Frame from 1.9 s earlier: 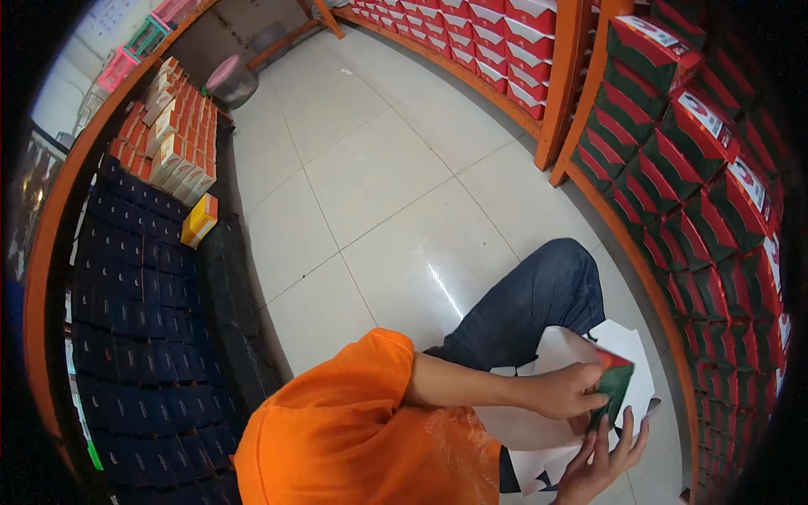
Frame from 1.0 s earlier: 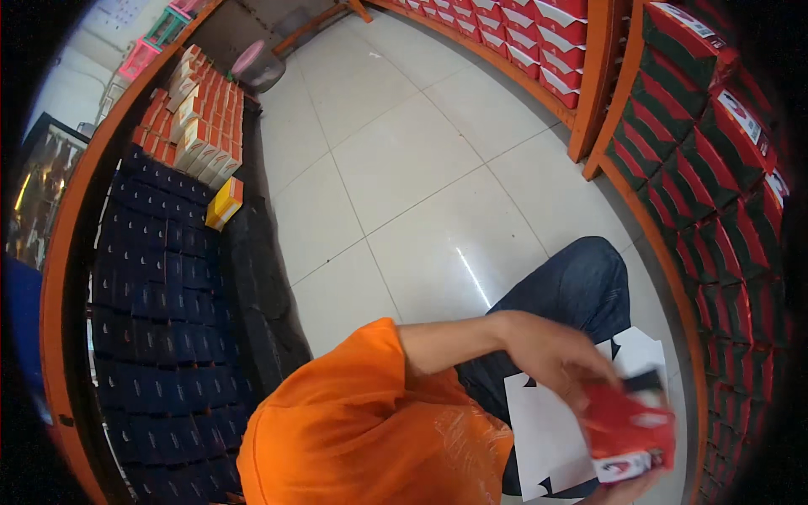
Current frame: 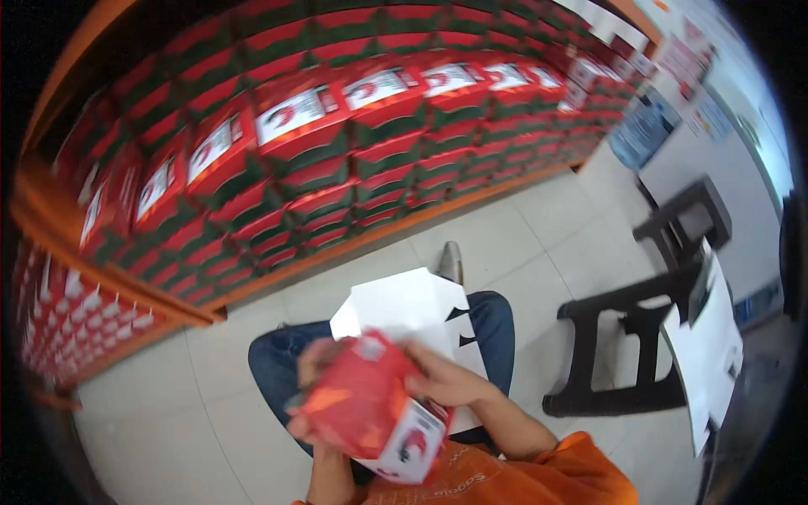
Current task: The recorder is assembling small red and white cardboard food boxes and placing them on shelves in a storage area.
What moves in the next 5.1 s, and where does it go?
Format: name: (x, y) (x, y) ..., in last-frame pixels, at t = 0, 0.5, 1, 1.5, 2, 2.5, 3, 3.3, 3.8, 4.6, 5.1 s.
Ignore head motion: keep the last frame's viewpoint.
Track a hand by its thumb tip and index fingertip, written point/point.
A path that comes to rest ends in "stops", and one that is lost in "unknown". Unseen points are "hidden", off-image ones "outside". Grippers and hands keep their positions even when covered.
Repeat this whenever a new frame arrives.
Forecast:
red and green cardboard food box: (372, 407) (453, 351) (632, 110) (563, 95) (578, 90) (578, 90) hidden hidden hidden hidden hidden
red and green cardboard food box: (407, 322) (407, 322) (402, 357) (393, 354) (400, 360) (387, 350) (438, 338) (412, 368) (408, 391) (411, 368) (401, 388)
left hand: (310, 416)/(337, 346) (395, 357)/(389, 353) (472, 356)/(436, 324) (441, 363)/(440, 365) (397, 358)/(408, 361) (425, 365)/(419, 344) (422, 409)/(426, 397) (375, 404)/(371, 414) (402, 431)/(401, 413) (380, 382)/(385, 371) (404, 382)/(396, 361)
right hand: (404, 370)/(394, 356) (465, 350)/(475, 331) (619, 134)/(634, 148) (578, 90)/(583, 110) (526, 222)/(516, 216) (466, 403)/(465, 386) (456, 357)/(464, 347) (409, 379)/(405, 357) (426, 417)/(422, 362) (426, 431)/(415, 411) (425, 393)/(428, 375)

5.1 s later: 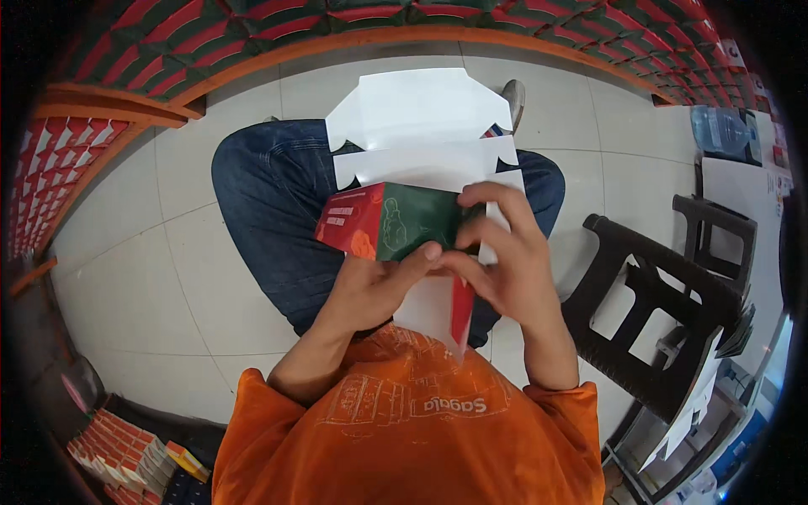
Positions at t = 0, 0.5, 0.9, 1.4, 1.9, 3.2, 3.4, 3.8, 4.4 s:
red and green cardboard food box: (404, 234) (402, 204) (378, 222) (363, 348) (369, 319) (376, 266) (382, 267) hidden hidden
red and green cardboard food box: (423, 139) (423, 139) (423, 139) (423, 139) (423, 139) (423, 139) (423, 139) (423, 139) (387, 189)
left hand: (426, 237)/(422, 201) (411, 221)/(415, 186) (351, 298)/(312, 180) (303, 377)/(382, 238) (353, 380)/(368, 211) (268, 273)/(321, 195) (337, 252)/(316, 195) (458, 190)/(431, 154) (524, 204)/(505, 166)
right hand: (448, 262)/(465, 239) (436, 226)/(417, 167) (489, 181)/(462, 176) (440, 269)/(421, 256) (490, 387)/(471, 252) (439, 275)/(439, 224) (431, 264)/(429, 217) unknown

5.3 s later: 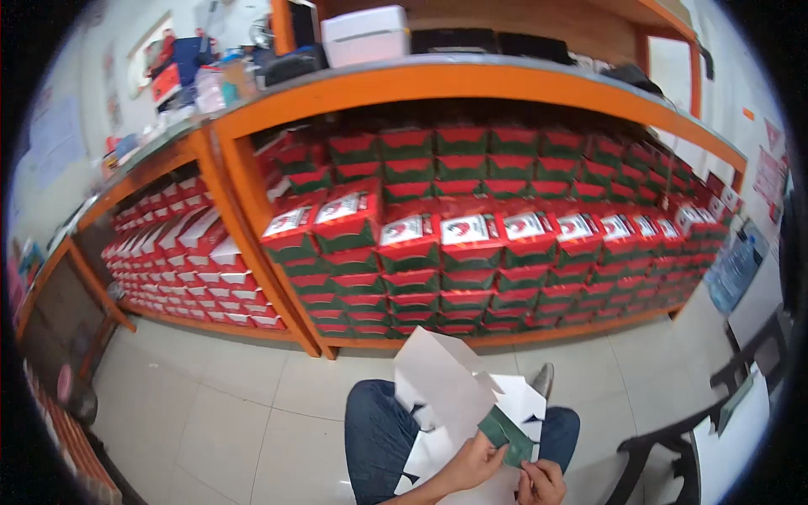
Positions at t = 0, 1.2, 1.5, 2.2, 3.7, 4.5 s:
red and green cardboard food box: (465, 404) (465, 404) (468, 411) (460, 393) (464, 413) (494, 320)
left hand: (505, 445)/(501, 427) (410, 468)/(424, 451) (455, 474)/(457, 471) (452, 440)/(458, 424) (447, 467)/(467, 425) (501, 430)/(495, 415)
right hand: (524, 473)/(529, 464) (510, 456)/(525, 410) (486, 471)/(498, 450) (466, 478)/(481, 453) (461, 478)/(464, 445) (551, 359)/(553, 343)

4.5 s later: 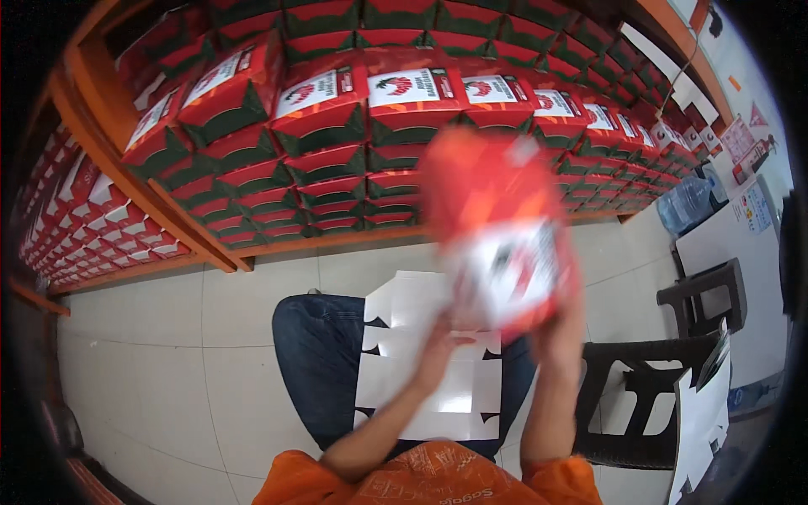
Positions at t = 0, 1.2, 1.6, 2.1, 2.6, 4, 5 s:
red and green cardboard food box: (499, 234) hidden hidden hidden hidden (332, 58) hidden
red and green cardboard food box: (427, 360) (425, 357) (423, 361) (422, 363) (420, 349) (436, 374) (432, 375)
left hand: (462, 340)/(451, 318) (467, 386)/(469, 390) (462, 397)/(463, 393) (457, 396)/(459, 393) (449, 382)/(441, 346) (418, 398)/(414, 401) (429, 411)/(429, 409)
right hand: (546, 276)/(538, 248) (468, 410)/(475, 388) (466, 413)/(468, 395) (469, 412)/(467, 397) (467, 432)/(483, 408) (448, 395)/(454, 372) (464, 401)/(465, 384)

